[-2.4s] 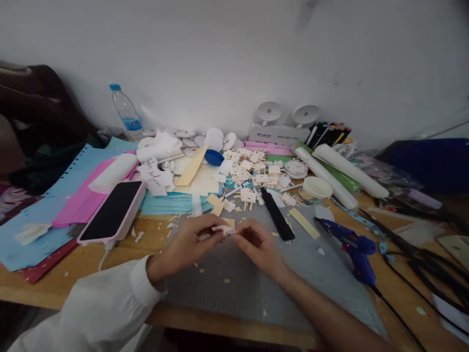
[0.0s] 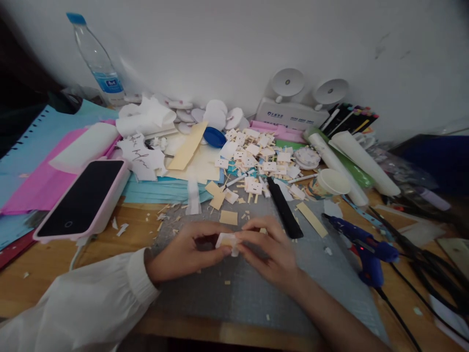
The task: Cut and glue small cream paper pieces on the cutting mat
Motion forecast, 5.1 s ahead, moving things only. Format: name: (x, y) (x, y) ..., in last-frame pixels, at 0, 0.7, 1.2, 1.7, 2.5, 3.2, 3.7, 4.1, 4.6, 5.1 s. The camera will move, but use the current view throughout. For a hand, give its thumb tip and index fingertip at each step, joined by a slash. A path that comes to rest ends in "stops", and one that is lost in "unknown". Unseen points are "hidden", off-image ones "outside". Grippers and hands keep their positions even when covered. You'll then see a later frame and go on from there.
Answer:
small white and cream paper piece: (227, 242) (230, 239) (229, 238) (230, 233) (280, 194) (288, 192) (254, 217) (240, 219) (262, 221) (262, 221)
small white and cream paper piece: hidden hidden hidden hidden hidden (219, 177) (235, 211) (228, 215) (226, 214) (222, 216)
narrow white paper strip: hidden hidden hidden hidden hidden hidden (304, 178) (304, 178) (304, 178) (292, 191)
left hand: (233, 250)/(241, 244) (235, 251)/(240, 241) (232, 246)/(232, 230) (231, 244)/(231, 221) (234, 200)/(237, 196) (240, 180)/(235, 177) (233, 210)/(223, 208) (228, 215)/(225, 212) (221, 216)/(223, 210) (224, 231)/(227, 207)
right hand: (241, 246)/(236, 239) (239, 242)/(237, 232) (242, 248)/(236, 251) (239, 245)/(237, 238) (282, 206)/(286, 203) (287, 203)/(292, 201) (255, 226)/(260, 222) (248, 230)/(248, 222) (276, 194)/(277, 200) (286, 186)/(288, 189)

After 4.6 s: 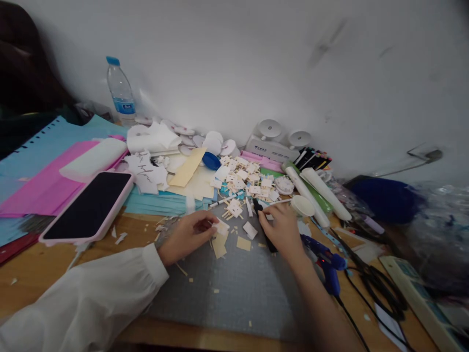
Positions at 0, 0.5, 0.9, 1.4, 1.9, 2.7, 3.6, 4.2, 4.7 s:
black utility knife: (264, 223) (264, 223) (264, 223) (264, 223) (265, 221) (295, 242) (248, 295) (247, 301) (244, 301)
narrow white paper strip: (281, 201) (274, 211) (246, 250) (233, 246) (234, 257) (230, 256) (230, 255) (229, 258) (229, 259)
left hand: (217, 227)/(218, 223) (217, 243)/(221, 221) (232, 256)/(230, 251) (231, 256)/(229, 258) (225, 257)/(226, 262) (222, 260)/(225, 259) (224, 259)/(222, 262) (221, 263)/(218, 265) (221, 261)/(217, 267)
right hand: (261, 213)/(262, 218) (269, 206)/(270, 209) (251, 268)/(254, 275) (312, 286)/(312, 283) (266, 224)/(269, 218) (292, 259)/(291, 247) (252, 318)/(254, 280) (251, 324)/(250, 287) (248, 326)/(247, 287)

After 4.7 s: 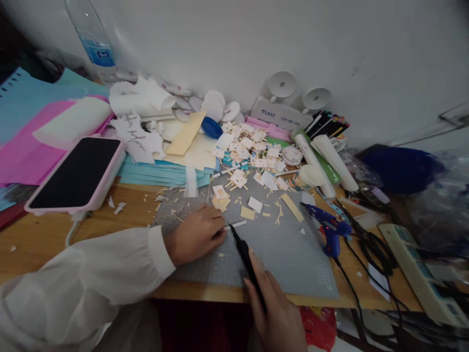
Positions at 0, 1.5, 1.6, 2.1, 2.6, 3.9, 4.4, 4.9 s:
blue hot glue gun: (330, 224) (330, 224) (330, 224) (330, 224) (330, 224) (330, 224) (362, 223) (327, 213)
black utility knife: (248, 264) (295, 201) (284, 186) (272, 176) stops
small white and cream paper piece: (255, 204) (255, 204) (255, 204) (255, 210) (255, 201) (248, 190) stops
narrow white paper strip: (232, 227) (235, 220) (235, 218) (217, 192) (219, 187) (219, 193) (222, 195) (223, 200)
left hand: (224, 228)/(219, 234) (234, 219)/(230, 222) (234, 220)/(231, 220) (222, 193)/(216, 193) (220, 191)/(220, 186) (220, 191)/(222, 186) (223, 197)/(223, 189) (224, 200)/(226, 192)
right hand: (250, 283)/(250, 251) (292, 220)/(298, 196) (283, 196)/(285, 176) (261, 198)/(257, 189) (260, 198)/(255, 196) (348, 244)/(380, 242) (335, 230)/(349, 224) unknown

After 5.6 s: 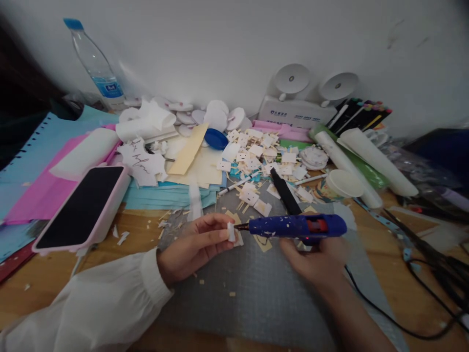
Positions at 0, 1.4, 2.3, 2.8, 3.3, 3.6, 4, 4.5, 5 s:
blue hot glue gun: (296, 227) (299, 238) (308, 239) (417, 250) (383, 258) (389, 262) stops
narrow white paper strip: (231, 232) (232, 232) (235, 239) (225, 220) (223, 219) (228, 228) hidden hidden hidden
left hand: (229, 234)/(232, 222) (230, 234)/(231, 223) (234, 240)/(238, 229) (224, 223)/(224, 214) (225, 225)/(223, 211) (230, 235)/(228, 214) (232, 244)/(234, 216) (230, 244)/(236, 221) (230, 244)/(238, 224)
right hand: (283, 230)/(290, 221) (290, 233)/(295, 232) (295, 232)/(302, 235) (372, 244)/(399, 258) (381, 274)/(407, 275) (405, 300)/(424, 293) (237, 245)/(234, 243) (251, 227)/(247, 232) (289, 224)/(269, 224)

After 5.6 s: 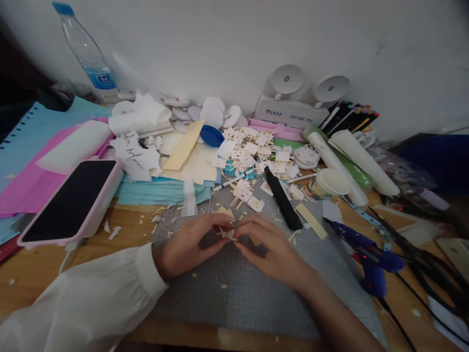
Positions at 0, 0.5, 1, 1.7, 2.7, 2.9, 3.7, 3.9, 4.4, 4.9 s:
small white and cream paper piece: (255, 203) (255, 203) (255, 203) (255, 203) (255, 203) (255, 203) (260, 204) (260, 205) (247, 217) (228, 247)
small white and cream paper piece: (227, 233) (227, 233) (225, 234) (226, 234) (230, 239) (229, 254) (226, 248) (226, 248) (226, 248) hidden
narrow white paper strip: (230, 235) (235, 224) (224, 232) (225, 233) hidden hidden hidden hidden hidden hidden
left hand: (226, 240)/(232, 225) (209, 220)/(224, 223) (210, 227)/(223, 232) (209, 227)/(222, 234) (231, 250)/(226, 230) (235, 270)/(227, 243) (222, 237)/(228, 228) (214, 232)/(225, 226) (224, 239)/(229, 229) (220, 267)/(226, 247)
right hand: (239, 243)/(236, 241) (241, 230)/(238, 233) (230, 236)/(227, 238) (230, 236)/(227, 243) (257, 243)/(254, 234) (266, 239)/(256, 234) (265, 210)/(259, 201) (266, 208)/(259, 198) (260, 223)/(256, 216) (237, 248)/(243, 238)

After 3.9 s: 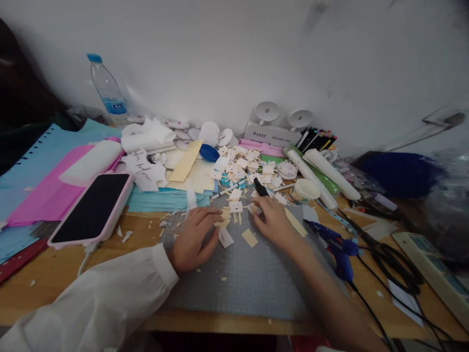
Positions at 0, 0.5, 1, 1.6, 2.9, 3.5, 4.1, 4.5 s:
blue hot glue gun: (338, 244) (338, 244) (338, 244) hidden (272, 235) (277, 234) (279, 241) (286, 245)
small white and cream paper piece: (252, 209) (242, 215) (228, 237) (227, 229) (225, 224) (227, 231) stops
left hand: (217, 229)/(226, 223) (225, 231)/(228, 224) (225, 246)/(227, 236) (222, 234)/(232, 223) (222, 220)/(232, 220) (224, 227)/(234, 225) stops
right hand: (257, 212)/(251, 203) (252, 219)/(249, 214) (236, 238)/(240, 229) unknown

